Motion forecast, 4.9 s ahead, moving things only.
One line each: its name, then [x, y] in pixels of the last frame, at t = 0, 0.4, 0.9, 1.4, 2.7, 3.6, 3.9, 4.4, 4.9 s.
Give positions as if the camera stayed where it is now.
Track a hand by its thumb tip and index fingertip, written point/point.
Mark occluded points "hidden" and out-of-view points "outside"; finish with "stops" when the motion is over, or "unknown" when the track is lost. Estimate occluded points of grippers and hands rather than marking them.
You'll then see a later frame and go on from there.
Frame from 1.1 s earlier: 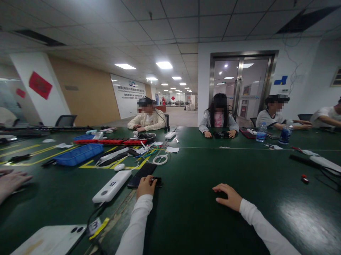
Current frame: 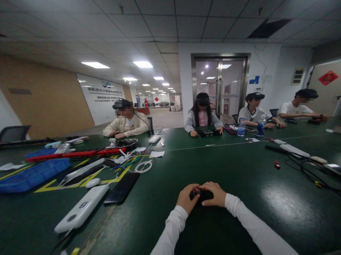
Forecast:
small black device: [204, 195] [204, 195] [203, 195] [203, 195] [132, 197] [134, 197] [136, 197] stops
tiny black and silver part: hidden hidden [169, 175] [197, 189] hidden hidden hidden hidden hidden
left hand: [197, 196]/[200, 186] [197, 196]/[199, 186] [168, 178]/[164, 174] [197, 194]/[196, 182] [129, 193]/[124, 188] [131, 196]/[129, 191] [133, 196]/[132, 192] stops

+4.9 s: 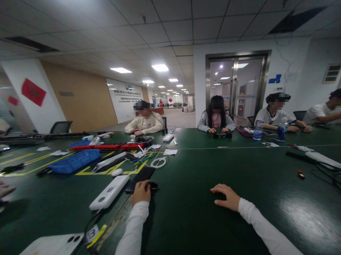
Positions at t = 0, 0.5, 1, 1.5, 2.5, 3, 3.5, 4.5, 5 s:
small black device: [153, 186] [153, 186] [154, 186] [155, 186] [214, 194] [214, 195] [213, 194] [160, 183] [154, 187]
left hand: [149, 185]/[150, 181] [151, 183]/[151, 181] [152, 184]/[152, 181] [152, 184]/[152, 182] [207, 196]/[211, 190] [207, 196]/[211, 189] [186, 177]/[183, 173] [159, 185]/[162, 177] [150, 186]/[150, 178]

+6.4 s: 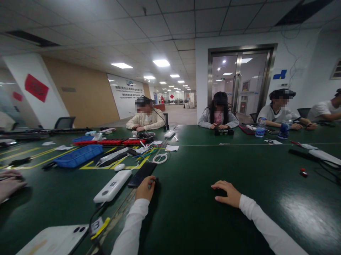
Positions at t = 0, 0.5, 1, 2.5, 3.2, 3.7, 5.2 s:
small black device: [156, 182] [157, 183] [157, 183] [217, 188] [215, 189] [217, 188] [155, 183]
left hand: [153, 183]/[155, 178] [156, 183]/[157, 181] [156, 184]/[158, 180] [210, 189]/[214, 182] [189, 174]/[185, 171] [209, 187]/[213, 179] [152, 181]/[150, 175]
right hand: [218, 197]/[213, 187] [217, 198]/[213, 187] [217, 197]/[213, 187] [215, 197]/[212, 181] [216, 197]/[212, 181] [217, 197]/[213, 177] [217, 198]/[213, 185]

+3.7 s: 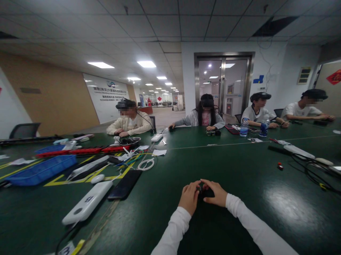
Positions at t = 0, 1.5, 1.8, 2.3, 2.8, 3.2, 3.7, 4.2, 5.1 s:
small black device: [205, 192] [140, 195] [140, 195] [142, 194] [157, 191] [194, 190] [205, 193] [204, 193] [170, 184]
left hand: [197, 193]/[201, 183] [137, 193]/[134, 186] [137, 193]/[135, 186] [139, 193]/[139, 189] [155, 192]/[157, 187] [193, 193]/[196, 185] [198, 193]/[201, 185] [184, 181]/[181, 177] [168, 186]/[170, 177]
right hand: [206, 201]/[201, 181] [206, 202]/[201, 189] [206, 202]/[201, 190] [206, 201]/[202, 191] [205, 202]/[201, 190] [204, 202]/[200, 184] [203, 201]/[200, 186] [204, 201]/[201, 185] [205, 201]/[202, 184]

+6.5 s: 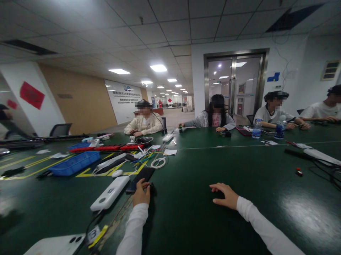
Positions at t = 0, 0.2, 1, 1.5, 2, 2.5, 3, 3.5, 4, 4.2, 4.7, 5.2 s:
small black device: [151, 188] [152, 189] [158, 188] [206, 190] [211, 192] [212, 193] [212, 192] [159, 187] [148, 190] [148, 190] [149, 191] [150, 191]
tiny black and silver part: hidden hidden hidden hidden [207, 184] [194, 176] hidden hidden hidden hidden hidden hidden
left hand: [149, 186]/[145, 179] [150, 185]/[147, 179] [157, 187]/[156, 182] [205, 193]/[206, 183] [205, 189]/[204, 180] [193, 180]/[189, 174] [204, 193]/[208, 184] [157, 188]/[158, 179] [144, 191]/[143, 182] [145, 191]/[144, 182] [146, 189]/[146, 184] [147, 190]/[147, 186]

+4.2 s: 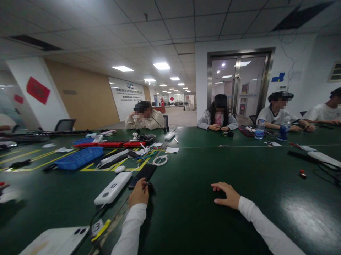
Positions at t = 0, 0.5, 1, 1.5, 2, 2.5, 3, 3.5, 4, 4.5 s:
small black device: [150, 186] [151, 186] [152, 187] [177, 186] [216, 192] [215, 192] [216, 191] [171, 182] [149, 186] [150, 188]
left hand: [147, 187]/[146, 178] [148, 185]/[148, 180] [149, 186]/[149, 182] [176, 187]/[178, 180] [209, 192]/[212, 184] [194, 178]/[192, 172] [208, 190]/[212, 183] [170, 183]/[173, 176] [146, 185]/[146, 179] [145, 185]/[144, 180]

